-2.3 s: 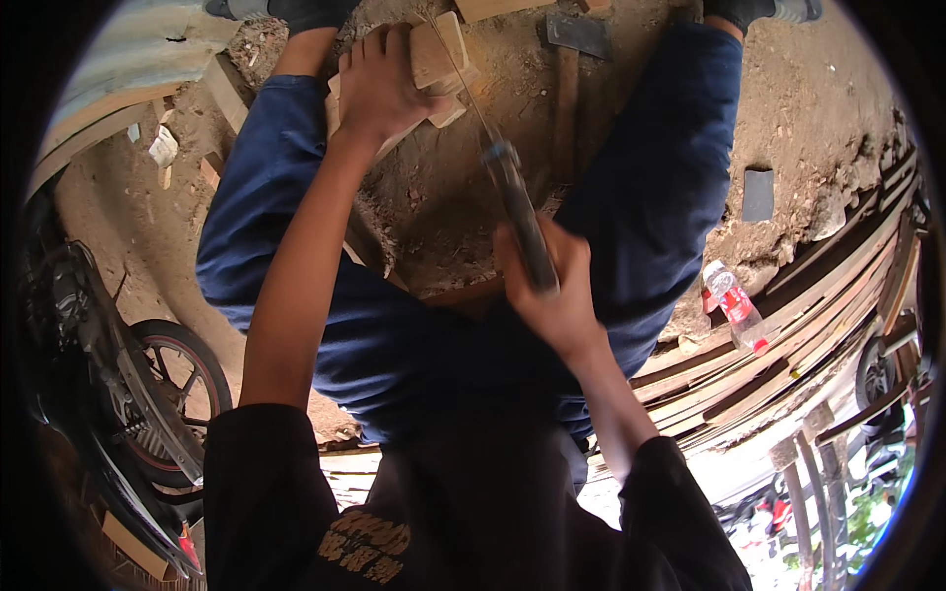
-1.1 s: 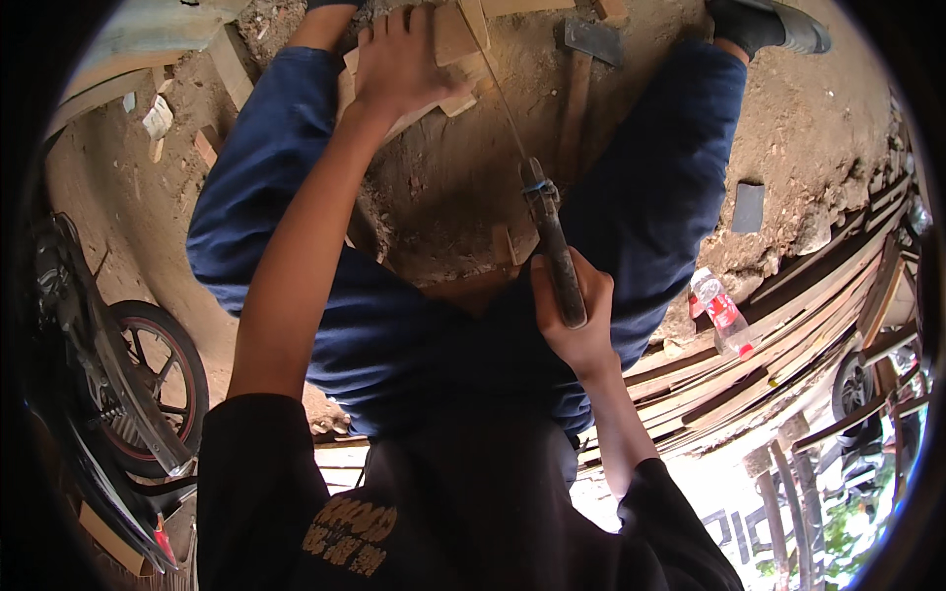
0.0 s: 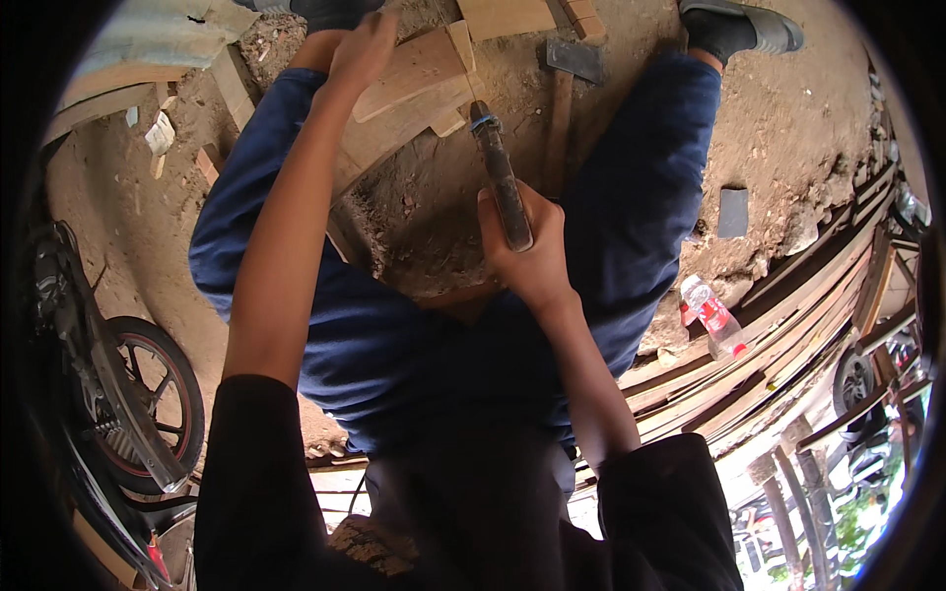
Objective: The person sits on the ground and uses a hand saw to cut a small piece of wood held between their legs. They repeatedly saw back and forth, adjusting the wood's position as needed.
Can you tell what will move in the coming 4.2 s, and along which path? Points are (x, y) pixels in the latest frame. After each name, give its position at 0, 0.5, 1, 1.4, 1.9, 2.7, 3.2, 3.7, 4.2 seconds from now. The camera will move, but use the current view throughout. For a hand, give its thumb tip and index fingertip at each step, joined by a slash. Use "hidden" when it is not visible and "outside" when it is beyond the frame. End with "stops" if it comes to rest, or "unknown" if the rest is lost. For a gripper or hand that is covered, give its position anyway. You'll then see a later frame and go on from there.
hand saw with dark handle: (485, 124) (515, 201) (487, 125) (472, 105) (475, 118) (458, 109) (477, 118) (482, 139) (488, 200)
small light wooden block: (414, 71) (416, 73) (412, 69) (411, 68) (402, 65) (396, 55) (412, 72) stops
left hand: (415, 34)/(393, 11) (413, 23)/(394, 40) (408, 27)/(390, 43) (412, 24)/(391, 37) (405, 26)/(384, 38) (398, 24)/(383, 28) (452, 110)/(431, 29) (456, 102)/(434, 38) (453, 98)/(428, 37)
right hand: (484, 200)/(493, 215) (505, 253)/(510, 265) (492, 213)/(497, 228) (477, 193)/(479, 196) (473, 199)/(480, 201) (453, 185)/(467, 189) (474, 193)/(479, 210) (474, 200)/(480, 219) (478, 241)/(484, 261)

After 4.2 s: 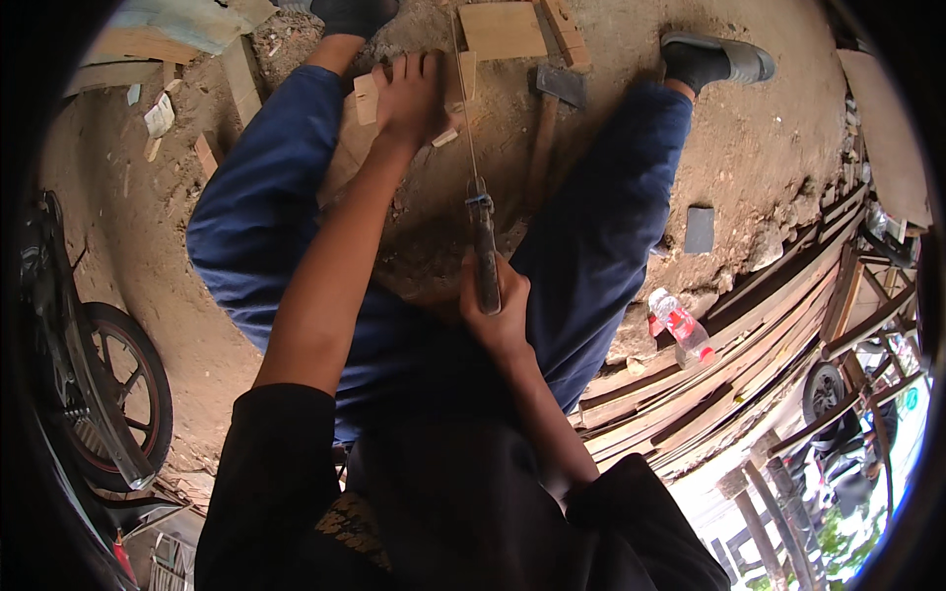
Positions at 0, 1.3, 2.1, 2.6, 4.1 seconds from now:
hand saw with dark handle: (479, 201) (479, 139) (486, 141) (490, 183) (467, 109)
right hand: (468, 238)/(472, 256) (469, 221)/(471, 228) (470, 207)/(473, 216) (475, 231)/(477, 243) (455, 184)/(458, 192)

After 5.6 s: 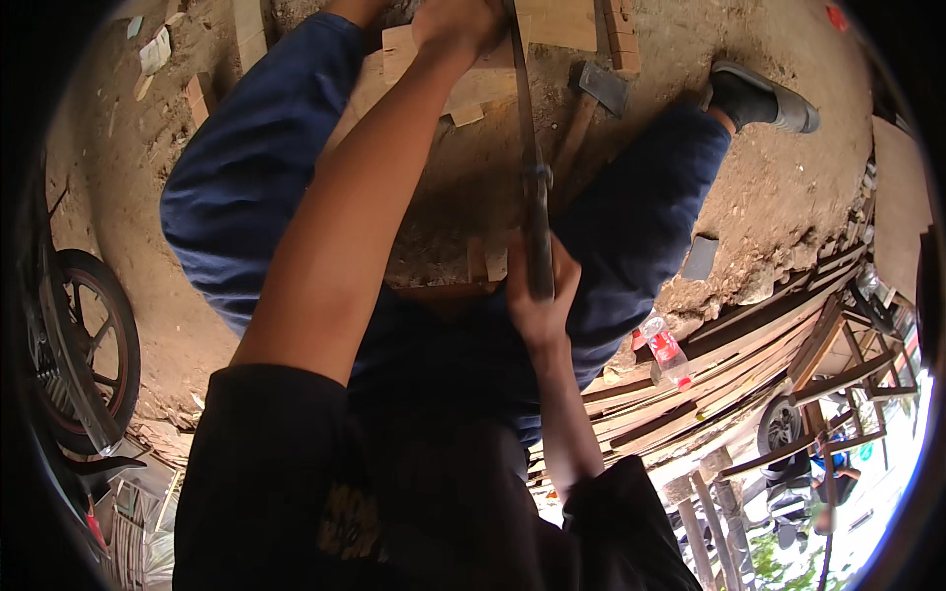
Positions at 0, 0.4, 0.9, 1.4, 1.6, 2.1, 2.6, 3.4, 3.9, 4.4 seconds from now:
hand saw with dark handle: (535, 173) (530, 173) (513, 107) (514, 78) (518, 152) (516, 74) (520, 114) (528, 133) (531, 172) (524, 79)
small light wooden block: (449, 46) (447, 47) (429, 35) (436, 28) (435, 28) (436, 29) (425, 31) stops
left hand: outside/(475, 6) (479, 8)/(466, 17) (436, 7)/(426, 3) outside/(435, 2) outside outside/(436, 1) outside outside outside/(427, 1) outside
right hand: (514, 222)/(516, 229) (511, 219)/(512, 228) (497, 207)/(501, 203) (489, 177)/(497, 175) (498, 235)/(507, 232) (495, 182)/(500, 176) (500, 198)/(504, 191) (516, 200)/(516, 206) (517, 225)/(519, 234) (499, 180)/(504, 181)

